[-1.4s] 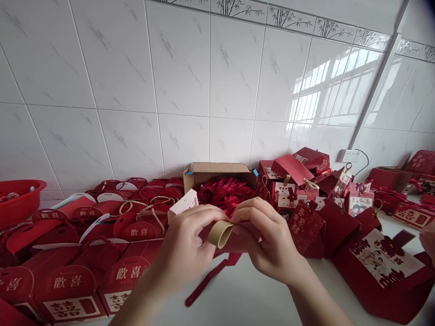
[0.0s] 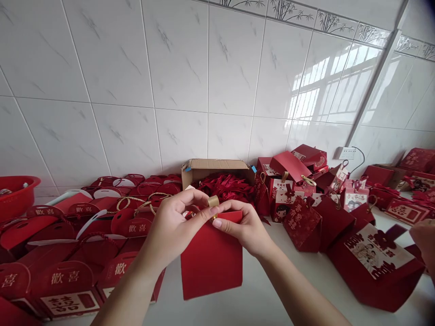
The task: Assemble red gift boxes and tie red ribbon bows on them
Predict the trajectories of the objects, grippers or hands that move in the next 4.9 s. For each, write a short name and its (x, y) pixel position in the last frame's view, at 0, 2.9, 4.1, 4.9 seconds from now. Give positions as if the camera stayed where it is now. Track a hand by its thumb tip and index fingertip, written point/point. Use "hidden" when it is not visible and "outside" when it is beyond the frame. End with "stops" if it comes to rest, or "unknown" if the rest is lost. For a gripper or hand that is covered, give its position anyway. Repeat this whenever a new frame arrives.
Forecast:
red gift box with gold loop handle: (211, 256) (377, 222) stops
gift box with cartoon wedding couple: (182, 200) (182, 200) (214, 218) (147, 204)
left hand: (220, 204)/(214, 206) (165, 185)/(156, 173) (197, 188)/(197, 192) (121, 174)/(113, 172)
right hand: (214, 222)/(215, 216) (356, 148)/(368, 137) (228, 192)/(232, 186) (206, 241)/(200, 242)

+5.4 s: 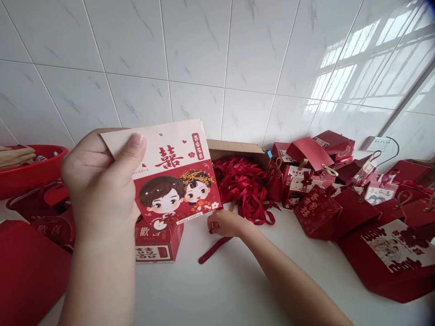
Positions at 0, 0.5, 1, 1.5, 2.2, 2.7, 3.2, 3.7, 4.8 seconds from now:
gift box with cartoon wedding couple: (170, 175) (176, 176) (224, 216) (237, 226) stops
red strap handle with gold fastener: (215, 228) (229, 212) (286, 214) hidden hidden hidden hidden hidden hidden
left hand: (146, 141)/(137, 137) (160, 143)/(149, 139) (226, 196)/(225, 199) (252, 203)/(268, 196) (243, 202)/(255, 200) (237, 203)/(247, 204) (238, 194)/(244, 198) (236, 190)/(251, 198) (242, 183)/(246, 189)
right hand: (216, 232)/(211, 232) (225, 206)/(222, 205) (279, 178)/(283, 175) (262, 207)/(261, 200) (253, 206)/(260, 201) (246, 213)/(244, 193) (248, 211)/(251, 198) (250, 208)/(256, 200) (254, 198)/(258, 189)

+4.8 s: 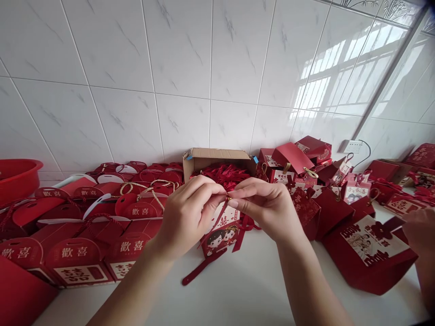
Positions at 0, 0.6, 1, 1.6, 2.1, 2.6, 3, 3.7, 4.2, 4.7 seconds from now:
gift box with cartoon wedding couple: (222, 231) (220, 230) (220, 215) (218, 208) (220, 213) (218, 214) (233, 205) (211, 229) (229, 225) (230, 224)
red strap handle with gold fastener: (217, 220) (226, 207) (260, 220) (216, 226) (217, 220) (223, 216) (223, 202) (188, 219) (202, 232) (203, 226)
left hand: (219, 192)/(223, 197) (226, 224)/(220, 209) (218, 200)/(211, 177) (212, 184)/(202, 169) (214, 187)/(213, 185) (216, 194)/(217, 195) (232, 209)/(211, 169) (198, 203)/(177, 184) (204, 216)/(216, 225) (207, 218)/(217, 222)
right hand: (228, 205)/(231, 197) (253, 200)/(258, 195) (267, 225)/(275, 220) (241, 219)/(235, 229) (228, 197)/(224, 196) (234, 196)/(241, 182) (238, 191)/(252, 195) (213, 248)/(229, 246) (223, 237)/(234, 234) (222, 239)/(237, 232)

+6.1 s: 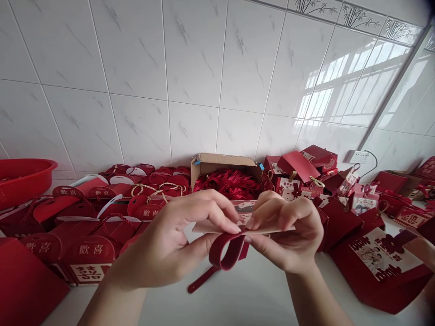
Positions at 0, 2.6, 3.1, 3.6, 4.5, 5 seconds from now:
gift box with cartoon wedding couple: (243, 219) (397, 222) stops
right hand: (246, 236)/(284, 237) (298, 190)/(295, 188) (267, 213)/(269, 210) (275, 198)/(277, 200) (262, 214)/(261, 217) (260, 211)/(257, 212)

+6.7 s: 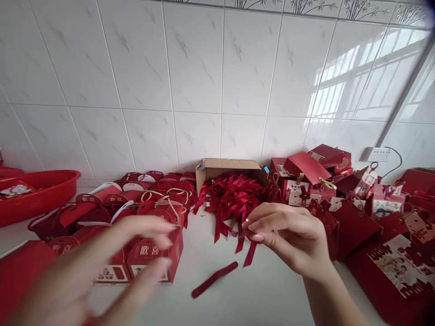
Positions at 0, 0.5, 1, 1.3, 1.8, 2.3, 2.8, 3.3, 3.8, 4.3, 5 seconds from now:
red strap handle with gold fastener: (250, 233) (247, 249) (273, 239) (244, 245) (231, 233) (229, 239) (240, 234) (239, 233) (229, 232) (208, 246) (222, 236)
plain red gift box: (24, 267) (124, 249) (186, 237) (238, 233) (231, 233) (229, 237) (232, 226) (241, 213) (244, 210) (231, 222) (237, 220)
right hand: (253, 237)/(249, 238) (258, 237)/(259, 238) (273, 240)/(281, 235) (253, 234)/(255, 235) (238, 222)/(237, 219) (237, 218)/(234, 215) (252, 226)/(261, 220) (256, 230)/(265, 233) (259, 226)/(269, 230) (238, 245)/(240, 246) (245, 239)/(247, 239)

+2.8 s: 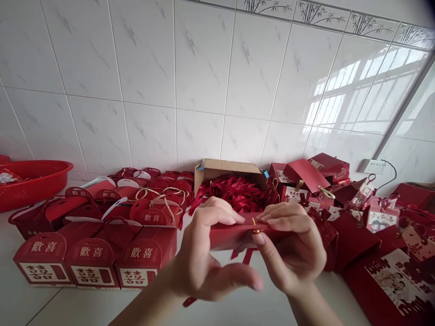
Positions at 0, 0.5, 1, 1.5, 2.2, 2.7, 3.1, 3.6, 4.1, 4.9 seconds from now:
red strap handle with gold fastener: (246, 243) (245, 241) (233, 240) (210, 254) (227, 244) (237, 271) (235, 282) (233, 267) (235, 264) (229, 206)
plain red gift box: (238, 234) (248, 219) (251, 217) (236, 228) (243, 227) (245, 226) (252, 226) (241, 225) (243, 226) (230, 257)
left hand: (267, 281)/(239, 226) (233, 230)/(243, 226) (201, 234)/(200, 242) unknown
right hand: (258, 234)/(270, 229) (263, 239)/(275, 244) (267, 235)/(279, 241) (243, 255)/(246, 256) (251, 248)/(254, 248) (257, 248)/(263, 254) (255, 256)/(265, 271) (255, 244)/(261, 257) (254, 243)/(264, 254) (231, 223)/(231, 214)

